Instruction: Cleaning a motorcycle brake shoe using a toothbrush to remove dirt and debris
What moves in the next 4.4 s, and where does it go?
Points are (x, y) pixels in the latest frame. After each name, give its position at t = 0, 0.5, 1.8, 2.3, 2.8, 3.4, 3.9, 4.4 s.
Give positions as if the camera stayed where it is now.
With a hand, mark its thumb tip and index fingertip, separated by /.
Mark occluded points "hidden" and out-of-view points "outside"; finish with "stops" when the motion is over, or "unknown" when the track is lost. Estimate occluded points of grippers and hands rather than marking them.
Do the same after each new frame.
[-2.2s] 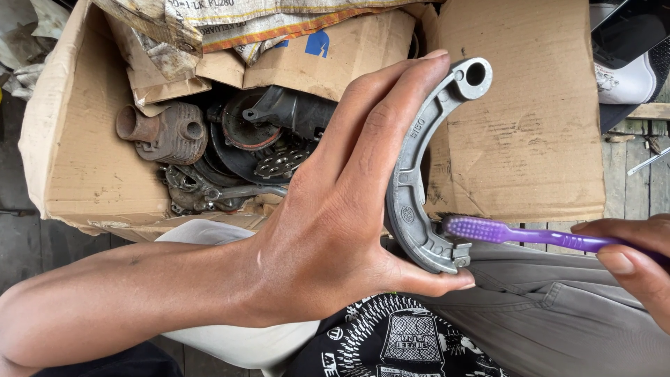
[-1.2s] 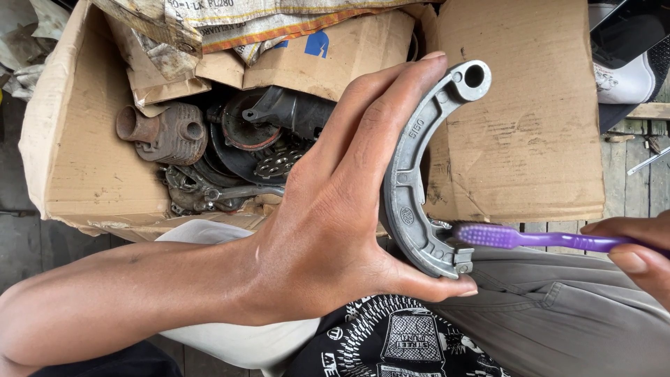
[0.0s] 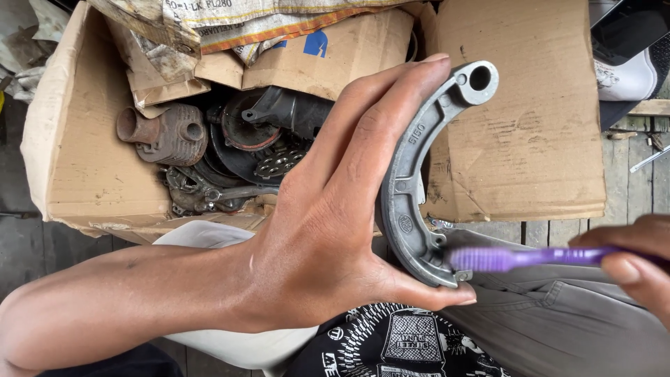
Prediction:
curved grey metal brake shoe: (402, 185) (408, 192) (411, 190) (411, 190) (412, 191) (415, 196) (416, 197) (430, 221)
purple toothbrush: (546, 256) (551, 246) (554, 240) (553, 235) (551, 225) (550, 246) (546, 270) (531, 230)
left hand: (473, 321)/(433, 65) (474, 331)/(438, 76) (468, 327)/(444, 83) (470, 326)/(445, 83) (469, 328)/(445, 82) (467, 333)/(449, 92) (469, 334)/(459, 97) (461, 356)/(486, 132)
right hand: (609, 259)/(570, 255) (609, 249)/(573, 242) (620, 239)/(582, 228) (620, 233)/(584, 223) (613, 226)/(579, 219) (615, 242)/(578, 227) (605, 267)/(570, 250) (588, 233)/(557, 223)

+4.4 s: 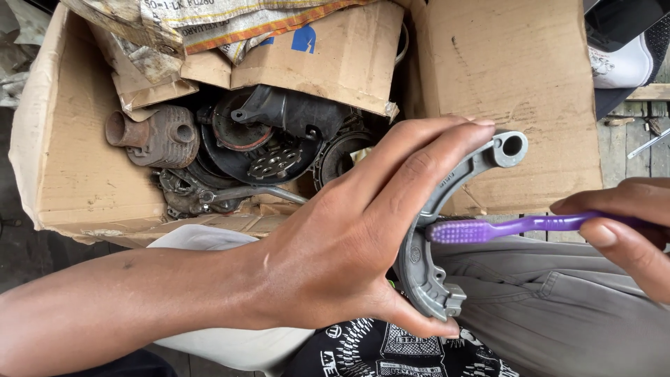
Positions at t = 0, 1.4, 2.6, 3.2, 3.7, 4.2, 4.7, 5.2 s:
curved grey metal brake shoe: (421, 221) (428, 238) (426, 235) (429, 239) (425, 235) (423, 234) (425, 232) (420, 234)
purple toothbrush: (528, 223) (520, 274) (549, 212) (555, 212) (525, 264) (544, 235) (541, 239) (524, 240)
left hand: (456, 357)/(476, 128) (450, 374)/(489, 152) (449, 373)/(489, 147) (452, 376)/(490, 151) (448, 372)/(484, 144) (449, 370)/(484, 145) (448, 368)/(487, 143) (446, 358)/(484, 139)
right hand: (585, 226)/(554, 216) (573, 268)/(538, 239) (614, 211)/(572, 197) (621, 212)/(569, 197) (589, 260)/(549, 233) (614, 232)/(574, 212) (607, 237)/(570, 215) (594, 245)/(556, 218)

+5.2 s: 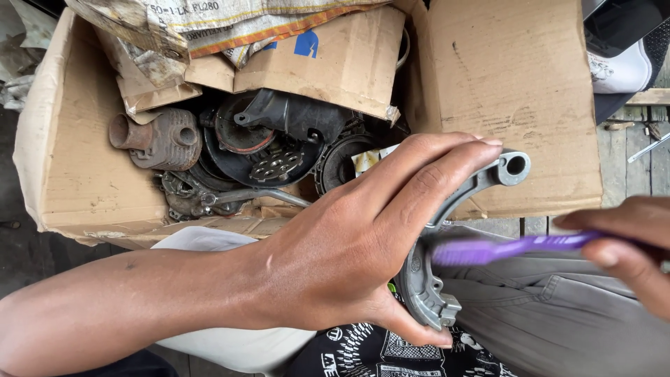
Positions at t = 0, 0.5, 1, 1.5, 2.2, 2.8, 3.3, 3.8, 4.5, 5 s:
curved grey metal brake shoe: (423, 239) (423, 236) (424, 234) (426, 232) (423, 220) (423, 224) (423, 230) (419, 232) (428, 239) (424, 231)
purple toothbrush: (526, 244) (522, 240) (527, 222) (535, 211) (503, 253) (511, 241) (496, 255) (512, 238) (496, 261) (498, 268)
left hand: (449, 362)/(487, 146) (450, 362)/(484, 147) (448, 359)/(485, 144) (454, 359)/(488, 145) (457, 347)/(481, 134) (460, 351)/(479, 143) (451, 357)/(482, 148) (447, 354)/(479, 145) (437, 364)/(486, 159) (446, 357)/(481, 146)
right hand: (595, 250)/(557, 222) (589, 252)/(553, 218) (593, 236)/(558, 207) (596, 227)/(564, 193) (564, 259)/(536, 225) (577, 254)/(547, 212) (559, 260)/(526, 228) (581, 246)/(540, 214) (559, 268)/(527, 227) (557, 269)/(524, 244)

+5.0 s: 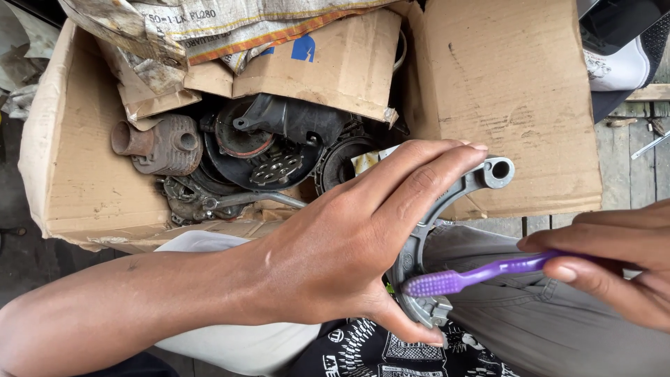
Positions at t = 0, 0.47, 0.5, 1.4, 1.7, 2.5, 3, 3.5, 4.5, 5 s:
curved grey metal brake shoe: (418, 234) (417, 229) (416, 227) (409, 209) (400, 194) (382, 183) (394, 197) (411, 214) (413, 220) (409, 223)
purple toothbrush: (496, 268) (498, 267) (498, 270) (505, 253) (501, 252) (518, 252) (491, 247) (538, 180) (528, 192) (496, 218)
left hand: (442, 358)/(471, 149) (437, 351)/(466, 147) (436, 350)/(466, 146) (455, 335)/(451, 117) (459, 311)/(430, 97) (482, 265)/(402, 74) (485, 284)/(422, 96) (464, 353)/(458, 118) (460, 359)/(465, 127) (451, 351)/(462, 129)
right hand: (554, 269)/(522, 244) (563, 262)/(531, 237) (557, 269)/(526, 245) (564, 255)/(529, 237) (565, 259)/(533, 242) (586, 267)/(553, 242) (550, 263)/(520, 234) (599, 201)/(568, 175) (589, 213)/(558, 186) (554, 231)/(516, 209)

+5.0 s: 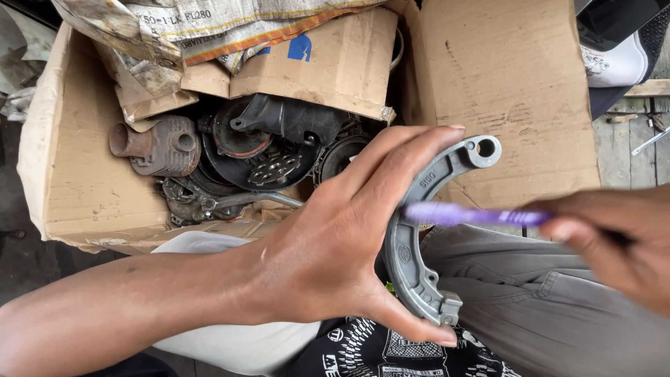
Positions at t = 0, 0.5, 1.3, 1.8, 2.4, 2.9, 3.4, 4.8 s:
curved grey metal brake shoe: (404, 224) (407, 238) (411, 245) (409, 243) (409, 239) (407, 268) (400, 299) (404, 257)
purple toothbrush: (494, 217) (514, 207) (555, 183) (559, 190) (552, 197) (517, 198) (486, 226) (508, 237)
left hand: (447, 352)/(456, 129) (432, 368)/(463, 155) (424, 360)/(460, 173) (426, 359)/(459, 171) (427, 356)/(458, 165) (425, 375)/(462, 187) (414, 370)/(467, 202) (424, 358)/(463, 162)
right hand: (551, 229)/(514, 208) (568, 226)/(550, 183) (614, 190)/(613, 164) (623, 203)/(621, 184) (612, 216)/(618, 185) (570, 210)/(556, 172) (532, 225)/(513, 190) (570, 243)/(544, 194)

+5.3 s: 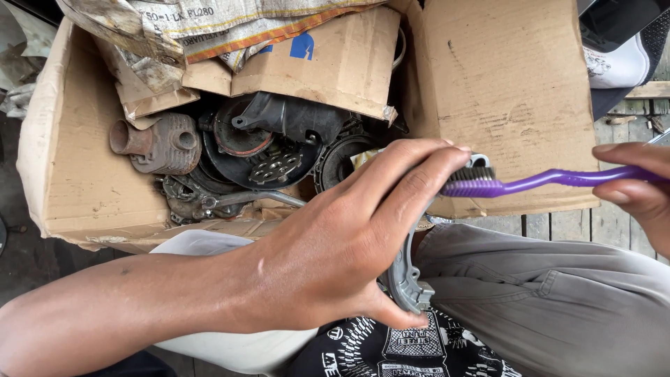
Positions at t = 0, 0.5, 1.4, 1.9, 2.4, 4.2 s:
curved grey metal brake shoe: (404, 246) (402, 215) (410, 270) (409, 239) (410, 266) (409, 242)
purple toothbrush: (546, 176) (556, 191) (536, 197) (556, 243) (522, 219) (554, 186)
left hand: (427, 342)/(459, 152) (428, 327)/(453, 132) (426, 363)/(474, 175) (432, 356)/(465, 151) (429, 362)/(471, 169) (427, 358)/(458, 161)
right hand: (606, 186)/(602, 154) (620, 204)/(628, 164) (586, 206)/(583, 176) (608, 231)/(601, 185) (584, 218)/(576, 175) (607, 199)/(609, 168)

